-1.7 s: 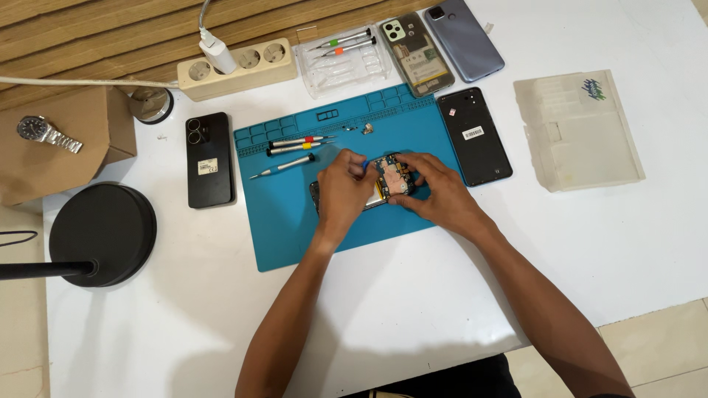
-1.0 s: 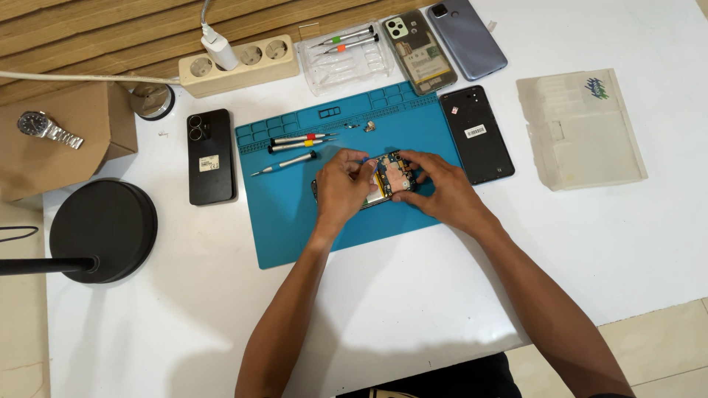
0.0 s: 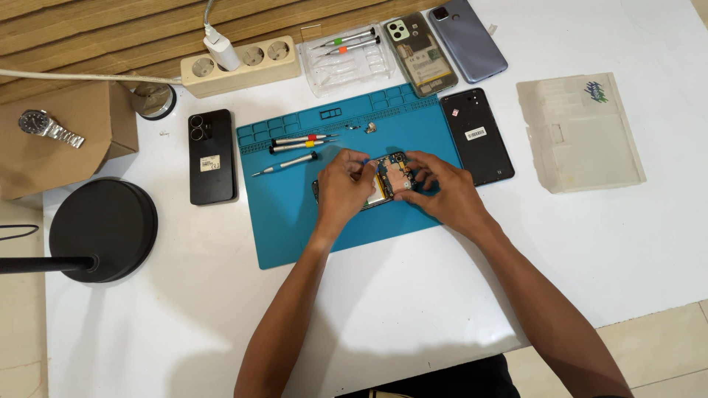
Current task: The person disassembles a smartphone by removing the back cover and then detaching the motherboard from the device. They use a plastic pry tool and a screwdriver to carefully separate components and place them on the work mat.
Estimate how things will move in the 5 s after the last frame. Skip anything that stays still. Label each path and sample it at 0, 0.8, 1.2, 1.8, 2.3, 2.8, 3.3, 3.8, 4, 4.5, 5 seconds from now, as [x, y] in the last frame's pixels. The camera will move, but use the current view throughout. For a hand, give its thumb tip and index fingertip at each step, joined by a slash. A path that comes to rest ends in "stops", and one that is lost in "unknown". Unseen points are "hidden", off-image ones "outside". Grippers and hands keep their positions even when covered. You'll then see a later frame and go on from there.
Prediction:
phone motherboard with copper shield: [397, 175] [400, 175] [407, 167] [396, 153] [388, 139] [380, 113] [394, 146] [389, 139] [389, 132] [372, 136] [374, 138]
blue plastic pry pick: [366, 163] [348, 156] [341, 157] [331, 159] hidden hidden hidden hidden hidden hidden hidden
left hand: [380, 156]/[373, 151] [363, 148]/[360, 137] [375, 155]/[364, 125] [398, 162]/[392, 151] [380, 153]/[382, 154] [352, 132]/[366, 129] [363, 160]/[373, 172] [355, 155]/[364, 140] [355, 143]/[357, 126] [347, 143]/[361, 85] [345, 145]/[376, 107]
right hand: [388, 198]/[398, 141] [400, 164]/[406, 130] [414, 155]/[418, 126] [408, 168]/[408, 142] [412, 139]/[406, 134] [419, 103]/[405, 115] [432, 136]/[430, 153] [420, 144]/[413, 143] [419, 139]/[415, 138] [394, 165]/[400, 149] [396, 173]/[406, 161]

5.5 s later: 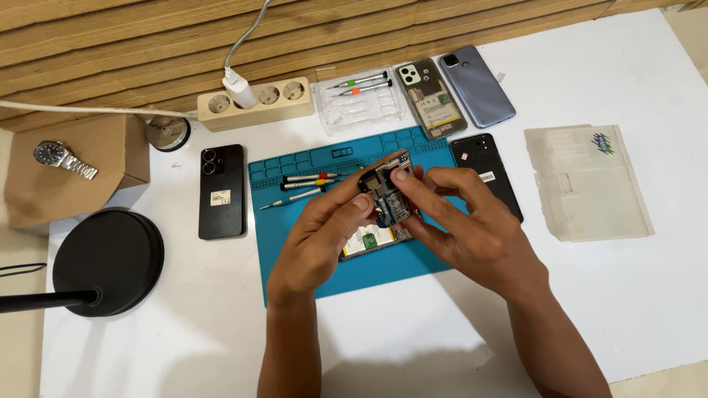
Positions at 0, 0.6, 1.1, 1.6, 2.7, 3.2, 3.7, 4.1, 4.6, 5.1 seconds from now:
left hand: [363, 202]/[392, 165] [362, 200]/[392, 167] [372, 189]/[394, 147] [372, 189]/[393, 152] [362, 180]/[391, 151] [360, 177]/[392, 149] [367, 181]/[394, 154] [371, 186]/[398, 158] [368, 186]/[395, 158] [377, 197]/[379, 144]
right hand: [402, 217]/[396, 179] [403, 217]/[402, 190] [407, 219]/[408, 198] [407, 219]/[406, 197] [398, 230]/[402, 194] [412, 217]/[417, 175] [415, 213]/[426, 161] [418, 211]/[421, 166] [421, 219]/[429, 161] [428, 196]/[432, 183]

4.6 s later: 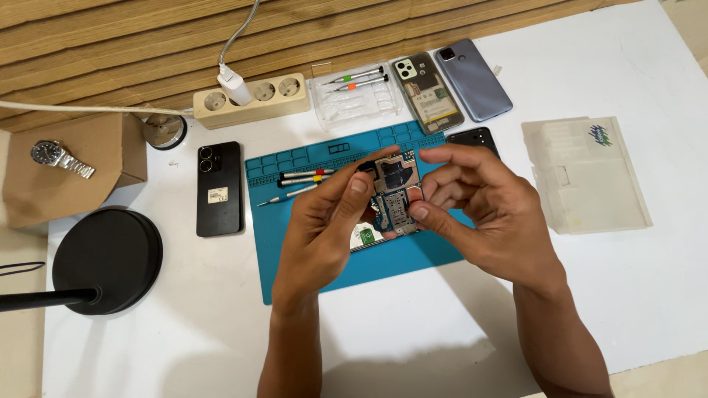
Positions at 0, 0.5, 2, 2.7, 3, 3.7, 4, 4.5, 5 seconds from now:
phone motherboard with copper shield: [395, 191] [391, 177] [410, 156] [422, 127] [419, 131] [428, 117] stops
silver screwdriver with light blue band: [289, 196] [289, 196] [289, 196] [308, 190] [309, 174] [380, 163] [392, 161] [398, 163] [403, 161]
left hand: [364, 180]/[391, 153] [374, 192]/[374, 139] [372, 184]/[361, 148] [309, 199]/[305, 186] [313, 178]/[306, 178] [374, 176]/[381, 151] [396, 167]/[394, 146] [398, 173]/[399, 151] [404, 170]/[404, 150]
right hand: [417, 213]/[424, 155] [424, 191]/[429, 177] [430, 164]/[428, 154] [434, 134]/[434, 133] [431, 136]/[432, 136] [450, 129]/[448, 129] [441, 134]/[438, 120] [433, 142]/[434, 118] [437, 145]/[446, 110]

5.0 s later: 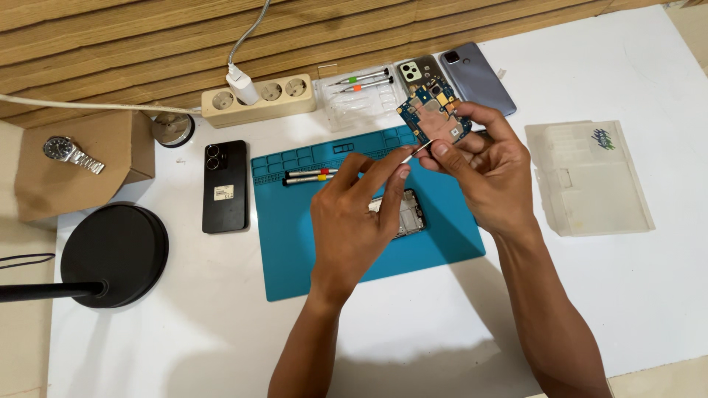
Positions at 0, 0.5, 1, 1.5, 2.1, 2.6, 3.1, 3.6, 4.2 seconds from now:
phone motherboard with copper shield: [434, 118] [441, 118] [436, 116] [437, 118] [436, 121] [435, 120] [445, 117] stops
left hand: [407, 170]/[408, 150] [415, 165]/[414, 150] [409, 169]/[405, 158] [411, 166]/[406, 154] [411, 166]/[412, 153] [412, 168]/[408, 156] [422, 165]/[417, 155] [422, 168]/[420, 162] [424, 164]/[418, 156]
right hand: [440, 146]/[450, 112] [449, 144]/[452, 116] [446, 143]/[448, 105] [444, 146]/[449, 113] [442, 147]/[449, 114] [440, 149]/[449, 119] [440, 148]/[459, 134] [437, 145]/[456, 138] [436, 147]/[457, 145]

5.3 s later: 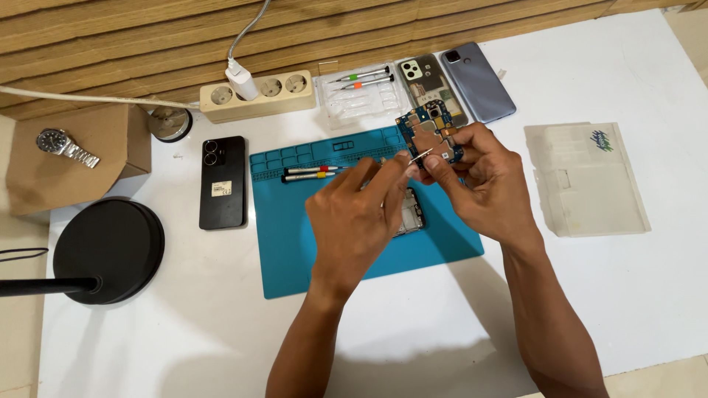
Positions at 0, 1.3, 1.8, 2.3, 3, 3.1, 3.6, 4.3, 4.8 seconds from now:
phone motherboard with copper shield: [428, 135] [428, 132] [427, 132] [420, 136] [427, 139] [428, 140] [426, 145] [412, 158] [405, 179]
opened smartphone with exposed battery: [407, 213] [407, 213] [407, 213] [407, 213] [407, 213] [407, 213] [407, 213] [376, 217] [347, 229]
silver screwdriver with light blue band: [408, 164] [419, 160] [415, 163] [369, 150] [387, 160] [388, 159] [391, 158] [371, 204] [339, 222]
left hand: [405, 174]/[406, 153] [421, 166]/[408, 164] [419, 164]/[411, 156] [393, 151]/[393, 146] [412, 160]/[405, 153] [413, 162]/[406, 154] [411, 159]/[407, 151] [381, 248]/[365, 205] [351, 260]/[341, 213]
right hand: [428, 159]/[436, 153] [425, 160]/[436, 152] [427, 158]/[435, 148] [427, 165]/[429, 145] [430, 161]/[424, 158] [431, 162]/[424, 159] [441, 158]/[428, 162] [424, 163]/[423, 149] [412, 177]/[414, 167]

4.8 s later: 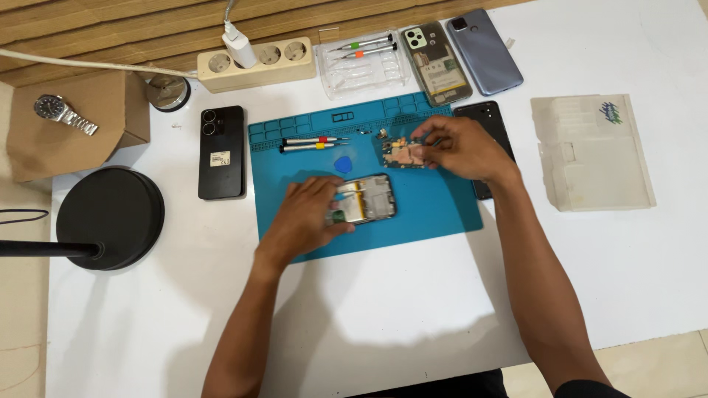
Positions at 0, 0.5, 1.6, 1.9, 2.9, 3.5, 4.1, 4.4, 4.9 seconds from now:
phone motherboard with copper shield: [407, 154] [376, 171] [381, 177] stops
opened smartphone with exposed battery: [347, 203] [317, 199] [302, 204] stops
silver screwdriver with light blue band: [340, 197] [313, 181] [372, 198] stops
left hand: [350, 235]/[341, 188] [329, 192]/[310, 187] [370, 209]/[366, 200] stops
right hand: [414, 152]/[417, 142] [392, 169]/[395, 161] [387, 196]/[383, 191] stops

